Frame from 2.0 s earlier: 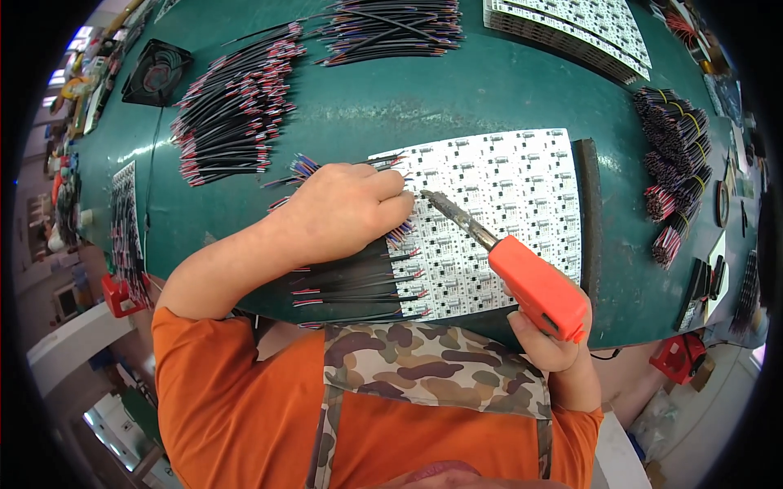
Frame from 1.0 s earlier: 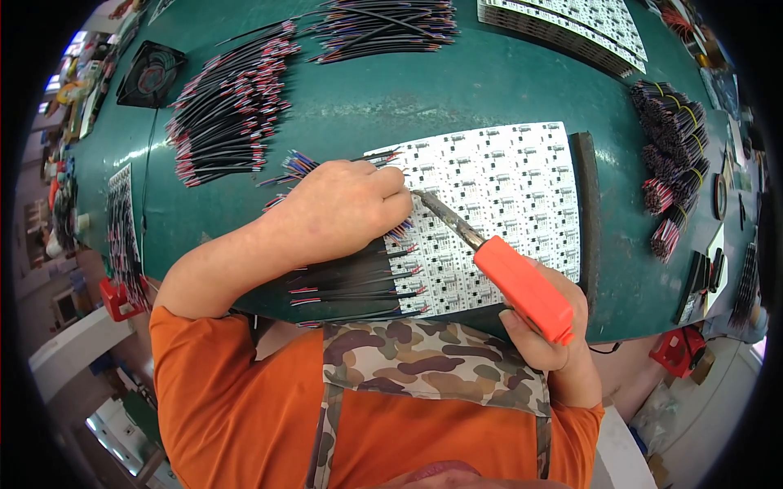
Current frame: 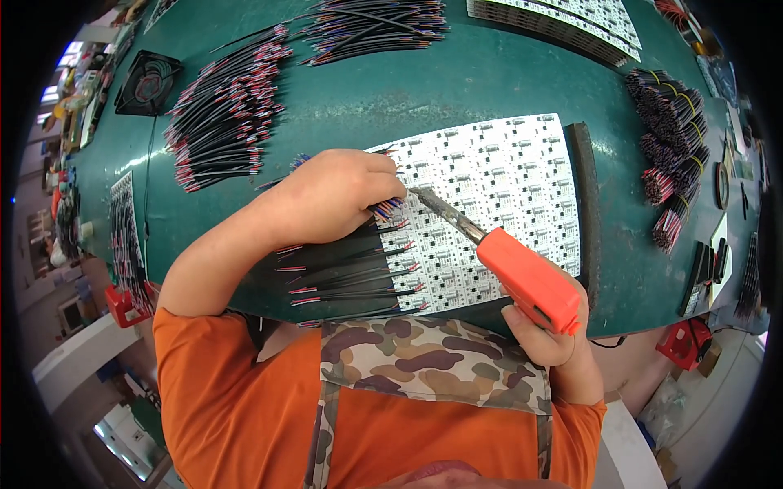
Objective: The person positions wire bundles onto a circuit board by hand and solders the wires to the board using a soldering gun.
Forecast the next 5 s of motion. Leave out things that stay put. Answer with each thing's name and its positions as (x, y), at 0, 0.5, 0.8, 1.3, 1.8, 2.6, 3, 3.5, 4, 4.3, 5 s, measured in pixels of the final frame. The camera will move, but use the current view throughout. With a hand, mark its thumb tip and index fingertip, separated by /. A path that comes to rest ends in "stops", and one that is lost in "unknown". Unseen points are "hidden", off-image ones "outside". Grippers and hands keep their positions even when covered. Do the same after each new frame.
orange soldering gun: (514, 268) (508, 265) (513, 269) (506, 272) (504, 273) (527, 282) (521, 287) (511, 290) (520, 293) (520, 291) (514, 292)
bundle of black wires with colored tips: (349, 189) (351, 183) (350, 195) (348, 194) (347, 195) (346, 215) (348, 218) (347, 218) (348, 217) stops
left hand: (366, 204)/(400, 193) (367, 199)/(399, 189) (376, 208)/(393, 200) (371, 209)/(397, 197) (381, 208)/(381, 204) (375, 221)/(396, 208) (383, 229)/(396, 217) (386, 231)/(400, 214) (385, 229)/(399, 214) (378, 229)/(399, 215) (372, 226)/(403, 217)
right hand: (509, 313)/(512, 272) (505, 310)/(508, 268) (506, 314)/(511, 271) (501, 313)/(509, 265) (500, 314)/(506, 272) (513, 324)/(519, 288) (511, 328)/(512, 295) (504, 326)/(515, 282) (509, 327)/(516, 286) (510, 332)/(515, 298) (506, 330)/(514, 292)

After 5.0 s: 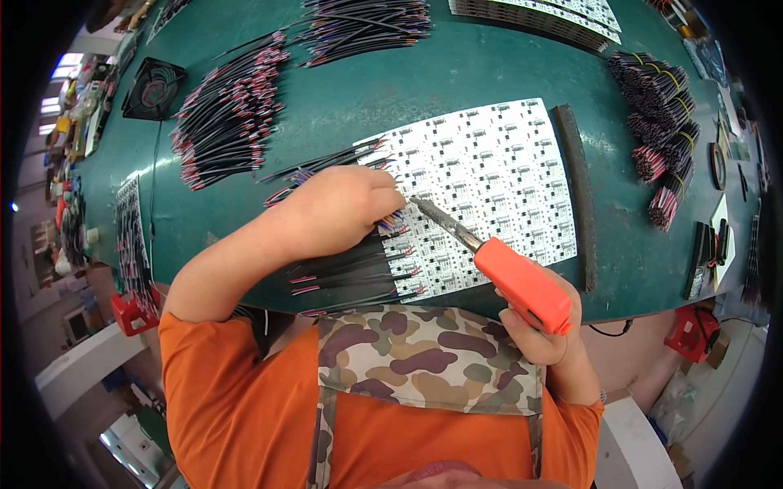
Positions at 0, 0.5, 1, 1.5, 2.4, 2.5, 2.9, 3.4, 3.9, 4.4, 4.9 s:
orange soldering gun: (510, 274) (502, 280) (522, 277) (525, 281) (537, 273) (536, 272) (551, 269) (523, 289) (514, 292) (525, 295) (520, 293)
bundle of black wires with colored tips: (347, 202) (348, 213) (347, 214) (340, 200) (266, 102) (264, 96) (357, 234) stops
left hand: (369, 215)/(398, 205) (385, 225)/(382, 217) (382, 224)/(397, 206) (365, 201)/(389, 183) (284, 83)/(289, 74) (290, 83)/(292, 68) (374, 229)/(398, 209) (384, 237)/(408, 222) (390, 238)/(390, 229) stops
right hand: (505, 314)/(510, 273) (499, 314)/(507, 269) (508, 317)/(514, 280) (514, 323)/(520, 283) (524, 316)/(527, 278) (523, 315)/(528, 279) (534, 318)/(536, 285) (514, 324)/(519, 284) (509, 320)/(518, 276) (514, 322)/(522, 280) (511, 326)/(516, 287)

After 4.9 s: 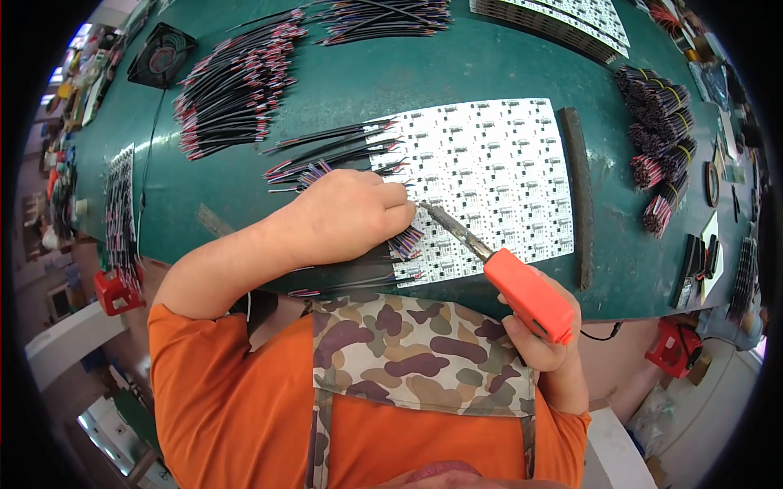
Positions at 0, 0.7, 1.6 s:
orange soldering gun: (517, 285) (509, 289) (532, 297)
left hand: (391, 221)/(391, 214) (389, 225)/(403, 211) (385, 222)/(406, 202)
right hand: (507, 319)/(514, 278) (502, 318)/(516, 275) (516, 330)/(528, 295)

